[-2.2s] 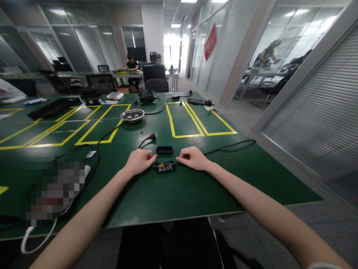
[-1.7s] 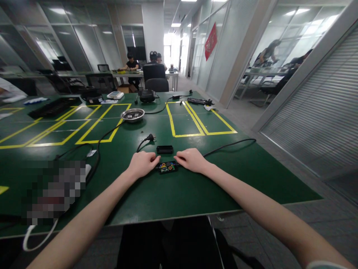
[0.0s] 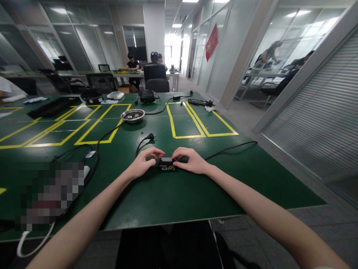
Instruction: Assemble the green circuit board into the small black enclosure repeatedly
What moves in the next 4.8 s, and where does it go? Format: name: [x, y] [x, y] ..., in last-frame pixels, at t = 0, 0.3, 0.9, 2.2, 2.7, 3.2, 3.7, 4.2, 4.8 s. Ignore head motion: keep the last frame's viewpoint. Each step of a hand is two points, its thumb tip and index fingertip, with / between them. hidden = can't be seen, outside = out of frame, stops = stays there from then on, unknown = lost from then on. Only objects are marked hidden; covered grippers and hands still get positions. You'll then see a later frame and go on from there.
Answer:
black enclosure base: [168, 170] [166, 168] [170, 167] [169, 163] [169, 161] [172, 164] [169, 162] [213, 123] [222, 128]
black enclosure lid: [167, 161] [165, 163] [170, 163] [169, 159] [169, 158] [172, 160] [169, 159] [213, 120] [222, 125]
left hand: [155, 162]/[164, 156] [161, 158]/[164, 160] [168, 166]/[163, 165] [167, 165]/[168, 161] [168, 168]/[170, 156] [170, 168]/[171, 157] [166, 165]/[170, 151] [164, 164]/[168, 152] [164, 165]/[168, 156]
right hand: [173, 163]/[172, 162] [172, 167]/[169, 163] [170, 171]/[170, 165] [170, 166]/[171, 161] [171, 161]/[168, 155] [172, 165]/[171, 155] [170, 165]/[169, 160] [211, 125]/[212, 127] [221, 129]/[224, 128]

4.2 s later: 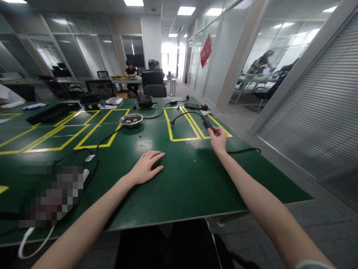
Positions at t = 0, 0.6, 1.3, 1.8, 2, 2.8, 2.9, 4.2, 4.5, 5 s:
green circuit board with attached power cords: hidden hidden [218, 136] [219, 136] [220, 136] [199, 141] [184, 151] [182, 154] [178, 151] [166, 153]
black enclosure base: [209, 126] [217, 131] [216, 138] [216, 139] [214, 139] [193, 148] [181, 158] [167, 176] [167, 168] [167, 162]
black enclosure lid: [208, 123] [217, 128] [219, 132] [221, 134] [221, 134] [201, 139] [189, 150] [163, 153] [163, 149] [164, 146]
left hand: [162, 167]/[166, 154] [162, 167]/[166, 159] [162, 168]/[166, 161] [162, 168]/[166, 161] [162, 168]/[166, 161] [164, 167]/[167, 160] [165, 167]/[168, 158] [166, 172]/[166, 155] [167, 165]/[166, 150] [166, 157]/[166, 148]
right hand: [207, 128]/[208, 130] [216, 132]/[219, 131] [219, 135]/[222, 135] [217, 134]/[224, 132] [217, 131]/[225, 131] [195, 146]/[195, 140] [183, 157]/[180, 150] [191, 155]/[191, 152] [187, 151]/[189, 153] [174, 153]/[177, 153]

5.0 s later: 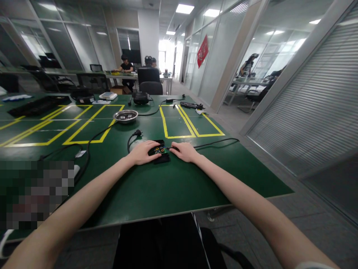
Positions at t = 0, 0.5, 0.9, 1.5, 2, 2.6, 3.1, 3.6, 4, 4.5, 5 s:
green circuit board with attached power cords: [161, 150] [158, 150] [160, 146] [161, 156] [160, 158] [160, 155] [160, 154] [159, 154] [158, 151] stops
left hand: [160, 154]/[161, 146] [153, 144]/[145, 153] [154, 141]/[139, 151] [154, 154]/[152, 154] [154, 158]/[149, 159] [154, 152]/[150, 155] [152, 152]/[153, 155] [152, 151]/[151, 153] [150, 149]/[150, 152] [153, 156]/[150, 153] [155, 155]/[155, 142]
right hand: [169, 150]/[171, 150] [167, 145]/[171, 152] [168, 138]/[178, 149] [167, 149]/[181, 153] [167, 154]/[180, 155] [168, 152]/[168, 154] [169, 157]/[168, 155] [166, 159]/[169, 155] [164, 155]/[166, 153] [163, 156]/[159, 144] [163, 155]/[159, 141]

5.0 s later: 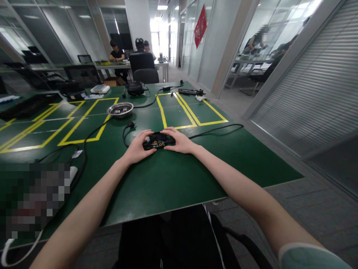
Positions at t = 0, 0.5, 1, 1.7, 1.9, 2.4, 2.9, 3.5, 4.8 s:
black enclosure lid: [156, 137] [156, 137] [157, 139] [160, 141] stops
left hand: [155, 149]/[154, 135] [155, 148]/[154, 130] [155, 149]/[154, 136] [155, 149]/[153, 149] [155, 149]/[153, 150] [155, 149]/[156, 143] [159, 149]/[159, 142] [158, 144]/[157, 140] [160, 145]/[160, 145]
right hand: [164, 148]/[159, 134] [164, 148]/[157, 132] [165, 148]/[159, 136] [165, 147]/[167, 143] [165, 148]/[165, 143] [164, 149]/[159, 140] [161, 149]/[159, 143] [163, 147]/[156, 137] [162, 148]/[157, 141]

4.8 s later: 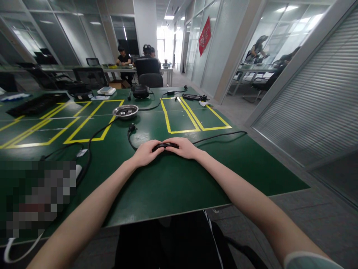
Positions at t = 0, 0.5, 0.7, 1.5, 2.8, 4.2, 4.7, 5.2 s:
black enclosure base: [165, 147] [178, 133] [199, 123] [210, 127] [213, 127] [215, 130] stops
black enclosure lid: [165, 144] [178, 130] [199, 119] [210, 124] [214, 124] [218, 122] [221, 123] [223, 125]
left hand: [163, 148]/[163, 148] [161, 147]/[163, 138] [161, 149]/[164, 144] [163, 151]/[167, 145] [162, 151]/[165, 144] [162, 151]/[165, 148] stops
right hand: [164, 151]/[160, 144] [176, 136]/[175, 126] [196, 122]/[199, 114] [207, 127]/[210, 122] [213, 128]/[215, 122] [221, 122]/[221, 123] [213, 127]/[221, 122] [214, 126]/[218, 126]

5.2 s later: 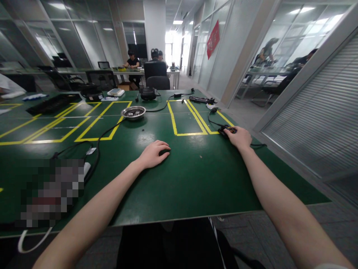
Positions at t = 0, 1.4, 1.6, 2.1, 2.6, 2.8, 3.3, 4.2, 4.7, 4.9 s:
green circuit board with attached power cords: [230, 131] [186, 151] [187, 151] [186, 154] [176, 156] [175, 155] [175, 155] [175, 154] [175, 162] [175, 165]
black enclosure base: [224, 133] [181, 161] [181, 163] stops
black enclosure lid: [231, 129] [177, 146] stops
left hand: [169, 153]/[171, 152] [173, 163]/[175, 152] [173, 163]/[175, 152] [173, 162]/[175, 154] [171, 161]/[174, 154] [170, 160]/[173, 154] [169, 161]/[173, 152] [168, 149]/[165, 149] [167, 154]/[156, 159] [167, 156]/[158, 161]
right hand: [222, 130]/[226, 129] [191, 148]/[197, 151] [192, 150]/[200, 152] [193, 153]/[200, 155] [181, 156]/[186, 158] [180, 155]/[184, 157] [180, 154]/[183, 156] [180, 153]/[182, 155] [181, 157]/[192, 162] [182, 160]/[193, 164]

